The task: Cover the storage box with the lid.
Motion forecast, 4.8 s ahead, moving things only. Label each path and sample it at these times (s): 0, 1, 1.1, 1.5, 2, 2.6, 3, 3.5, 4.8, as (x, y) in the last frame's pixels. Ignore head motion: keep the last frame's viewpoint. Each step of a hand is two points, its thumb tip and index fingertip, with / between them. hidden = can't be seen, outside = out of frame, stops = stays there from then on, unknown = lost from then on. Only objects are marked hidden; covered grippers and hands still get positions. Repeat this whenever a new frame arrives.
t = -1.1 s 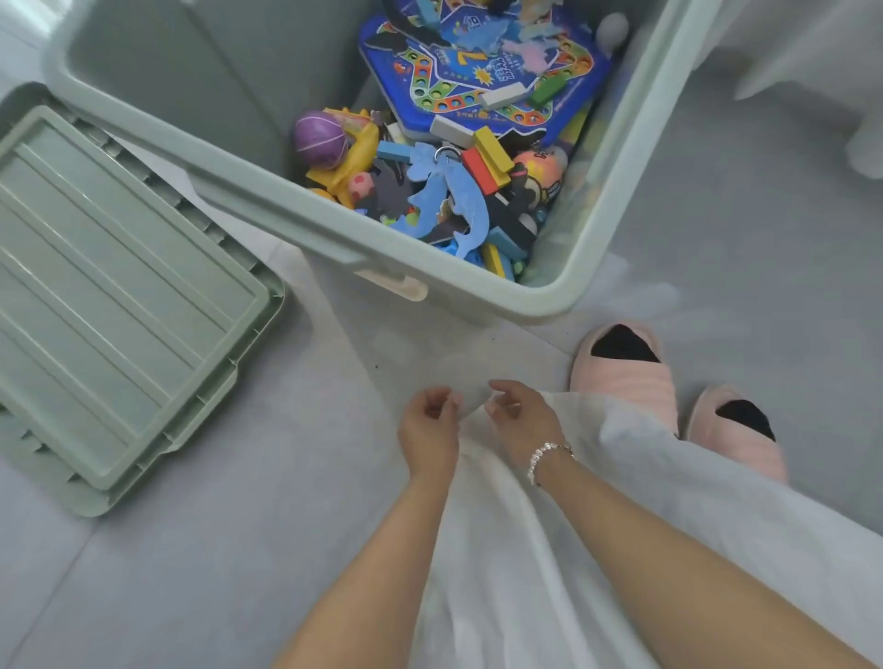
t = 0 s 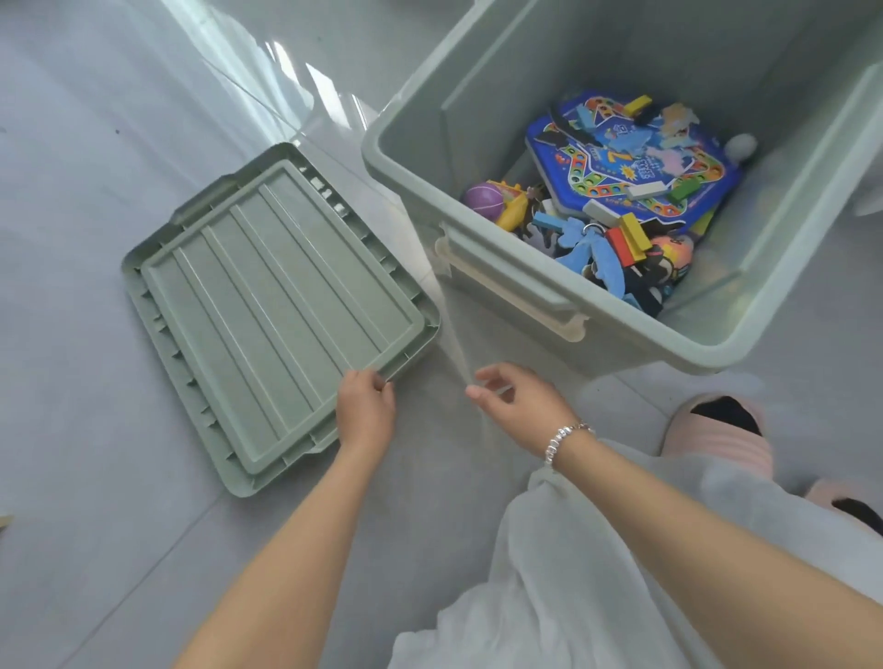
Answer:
gray-green ribbed plastic lid: (280, 317) outside (51, 523) (480, 207) (395, 219) (633, 183) (671, 60) (610, 128) (681, 76)
left hand: (383, 383)/(382, 391) (114, 123)/(123, 215) outside/(406, 89) outside unknown
right hand: (466, 387)/(473, 375) (481, 278)/(592, 353) unknown

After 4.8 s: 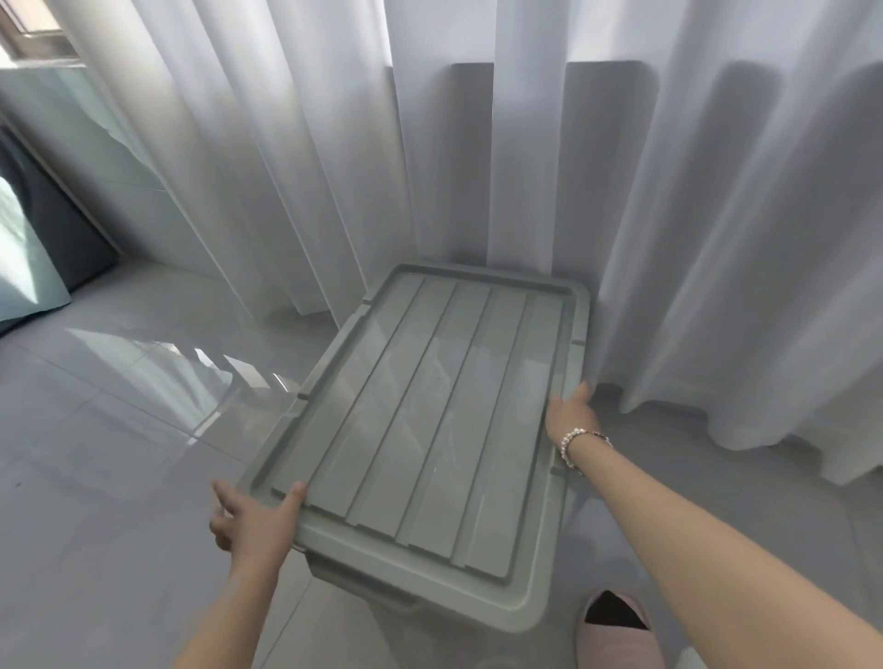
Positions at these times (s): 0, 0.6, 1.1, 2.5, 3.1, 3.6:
gray-green ribbed plastic lid: (430, 421) (507, 471) (527, 468) (721, 457) outside outside
gray-green plastic storage box: (430, 462) (514, 540) (553, 525) (752, 506) outside outside
left hand: (304, 487)/(224, 479) (366, 509)/(332, 497) (385, 467)/(339, 461) (570, 384)/(534, 372) (700, 386)/(658, 376) (780, 397)/(727, 382)
right hand: (561, 400)/(590, 383) (598, 521)/(651, 536) (662, 503)/(743, 412) (860, 488)/outside outside outside

